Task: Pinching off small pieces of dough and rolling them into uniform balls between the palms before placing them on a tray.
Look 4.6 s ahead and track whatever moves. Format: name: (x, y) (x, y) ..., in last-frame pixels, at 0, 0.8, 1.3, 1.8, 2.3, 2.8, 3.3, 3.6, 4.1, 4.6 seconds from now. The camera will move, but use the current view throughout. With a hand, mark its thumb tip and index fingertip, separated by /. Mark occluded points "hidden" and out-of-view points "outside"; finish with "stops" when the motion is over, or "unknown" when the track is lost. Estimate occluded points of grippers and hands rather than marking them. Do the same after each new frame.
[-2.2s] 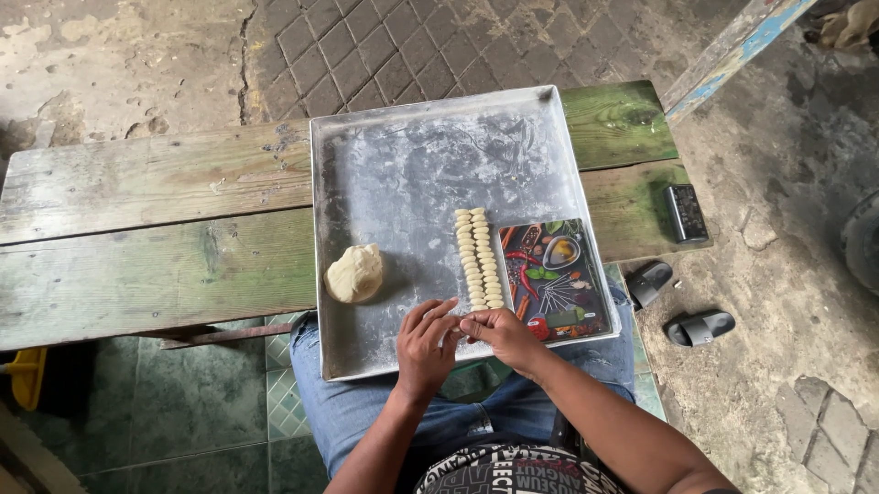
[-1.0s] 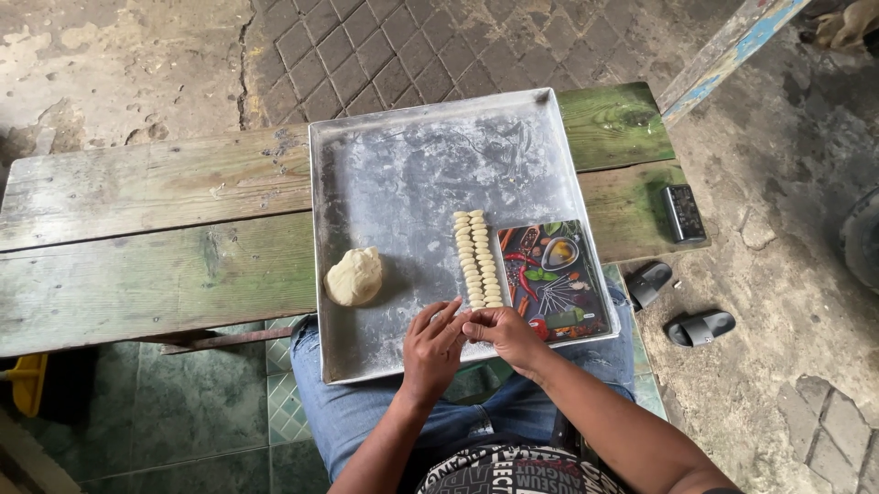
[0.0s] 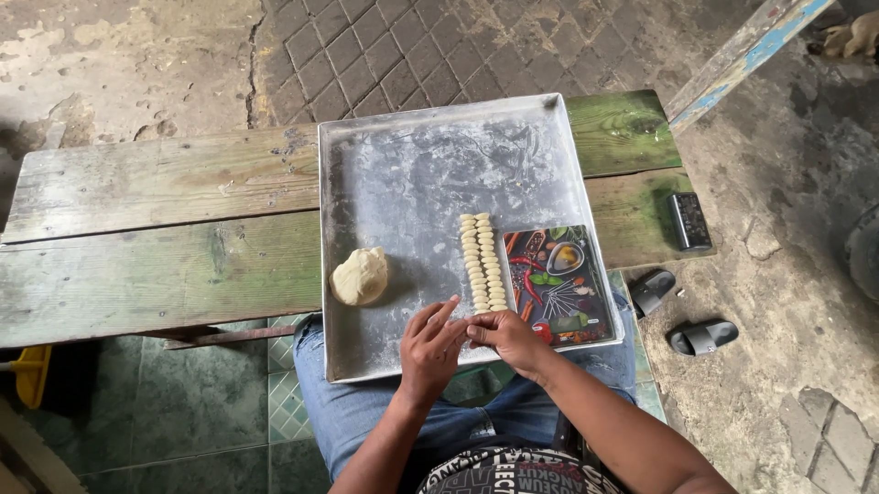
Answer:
left hand: (468, 327)/(468, 324) (470, 330)/(470, 321) (471, 330)/(472, 323) (470, 325)/(470, 319) (420, 297)/(455, 283) (385, 299)/(453, 270) (407, 293)/(479, 273) (401, 288)/(472, 259) (393, 291)/(462, 264) (397, 287)/(471, 258)
right hand: (460, 326)/(455, 327) (468, 319)/(472, 331) (467, 319)/(464, 330) (464, 323)/(459, 332) (451, 351)/(442, 318) (427, 420)/(399, 319) (452, 403)/(428, 296) (436, 475)/(392, 365) (443, 453)/(409, 346) (455, 418)/(437, 308)

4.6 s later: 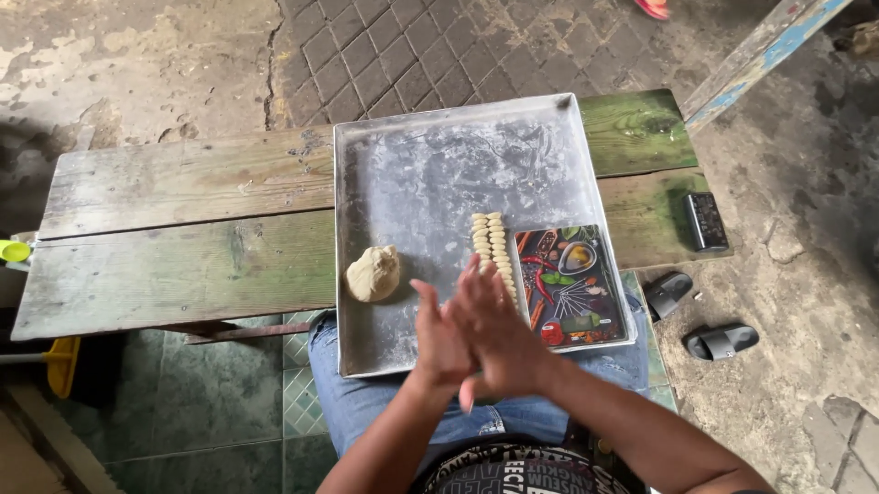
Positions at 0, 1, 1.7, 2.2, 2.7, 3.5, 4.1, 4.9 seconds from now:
left hand: (410, 282)/(483, 254) (456, 293)/(523, 251) (421, 278)/(491, 254) (426, 281)/(497, 260) (430, 272)/(512, 260) (411, 271)/(477, 246) (431, 281)/(511, 266) (417, 288)/(478, 238)
right hand: (465, 410)/(448, 301) (467, 375)/(462, 260) (462, 446)/(432, 330) (469, 418)/(449, 307) (464, 383)/(458, 275) (450, 434)/(418, 329) (464, 364)/(451, 255) (456, 398)/(443, 263)

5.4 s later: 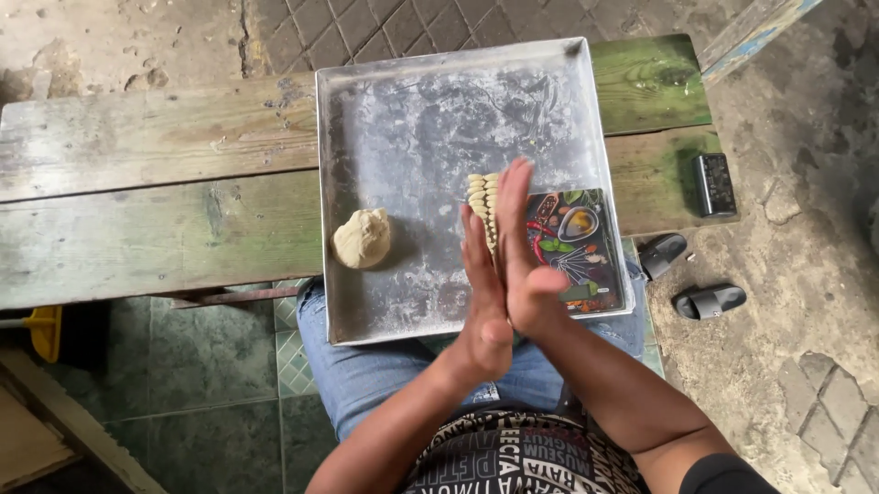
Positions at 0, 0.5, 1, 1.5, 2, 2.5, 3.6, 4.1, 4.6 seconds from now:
small dough piece: hidden hidden hidden (466, 278) (472, 287) (474, 290) (459, 287) (447, 285) (453, 292)
left hand: (485, 346)/(468, 223) (503, 368)/(462, 228) (456, 309)/(451, 197) (422, 229)/(482, 205) (402, 234)/(489, 211) (402, 237)/(488, 202) (383, 257)/(459, 208) (368, 270)/(444, 197) (373, 283)/(435, 194)
right hand: (558, 293)/(521, 168) (581, 293)/(539, 159) (569, 284)/(536, 171) (471, 297)/(460, 268) (470, 307)/(456, 269) (462, 297)/(459, 279) (460, 297)/(470, 287) (445, 344)/(447, 274) (450, 368)/(447, 268)

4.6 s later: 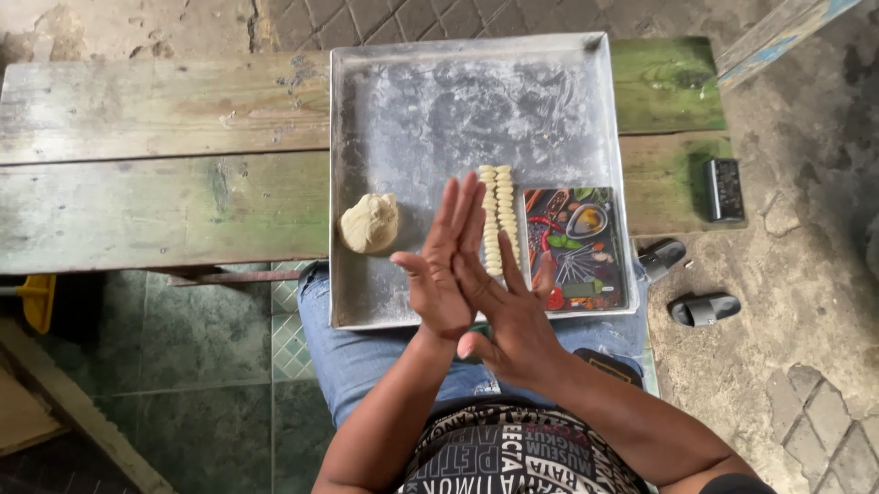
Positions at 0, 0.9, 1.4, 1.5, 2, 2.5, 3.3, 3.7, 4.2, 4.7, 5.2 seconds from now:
small dough piece: (464, 280) (473, 293) hidden hidden hidden (455, 296) (494, 276) (493, 263) hidden hidden hidden
left hand: (386, 265)/(453, 179) (419, 224)/(505, 205) (405, 233)/(478, 191) (403, 234)/(472, 189) (391, 242)/(451, 189) (382, 247)/(430, 194) (410, 257)/(412, 225) (390, 235)/(366, 197) (401, 225)/(390, 203) (395, 221)/(392, 212) (397, 216)/(386, 207)
right hand: (458, 356)/(459, 256) (472, 311)/(461, 278) (470, 316)/(457, 275) (467, 326)/(459, 264) (458, 351)/(453, 274) (455, 304)/(449, 292) (490, 281)/(496, 279) (483, 281)/(489, 280) (402, 217)/(399, 205) (403, 217)/(397, 216) (413, 246)/(410, 238)

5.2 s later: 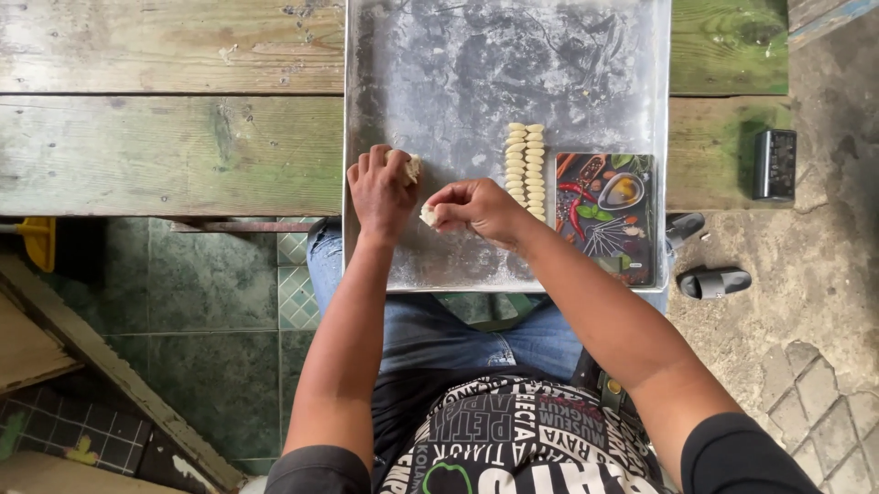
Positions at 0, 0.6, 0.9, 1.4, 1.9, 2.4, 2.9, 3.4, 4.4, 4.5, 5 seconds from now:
small dough piece: (429, 215) (487, 214) (493, 220) (492, 226) (491, 236) (584, 187) (615, 197) (616, 190) (605, 195) (603, 194) hidden
left hand: (414, 175)/(403, 165) (480, 217)/(481, 194) (491, 224)/(483, 207) (488, 216)/(493, 224) (479, 225)/(485, 235) (411, 181)/(410, 188) (398, 178)/(392, 176) (395, 176)/(383, 178) (412, 190)/(407, 187) (429, 197)/(424, 193) (501, 201)/(539, 197)
right hand: (433, 212)/(430, 203) (477, 229)/(490, 191) (482, 232)/(491, 210) (485, 234)/(490, 217) (493, 233)/(494, 234) (580, 189)/(588, 184) (619, 197)/(615, 192) (615, 200)/(619, 189) (606, 195)/(612, 187) (605, 194)/(609, 187) (501, 256)/(502, 258)

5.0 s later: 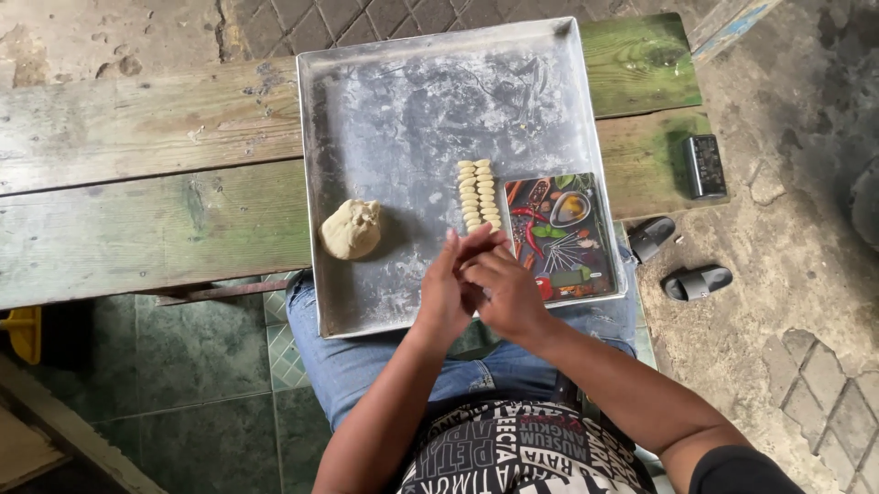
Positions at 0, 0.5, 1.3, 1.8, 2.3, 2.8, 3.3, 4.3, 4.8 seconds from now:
left hand: (452, 233)/(488, 225) (384, 235)/(458, 204) (414, 240)/(487, 208) (385, 244)/(465, 213) (369, 254)/(452, 223) (390, 248)/(483, 220) (411, 235)/(496, 231) (430, 249)/(491, 228) (403, 250)/(470, 214)
right hand: (461, 284)/(462, 285) (403, 379)/(375, 273) (410, 423)/(361, 300) (407, 417)/(365, 310) (418, 390)/(387, 282) (429, 353)/(408, 239) (428, 336)/(416, 216) (422, 414)/(389, 288) (445, 429)/(400, 310)

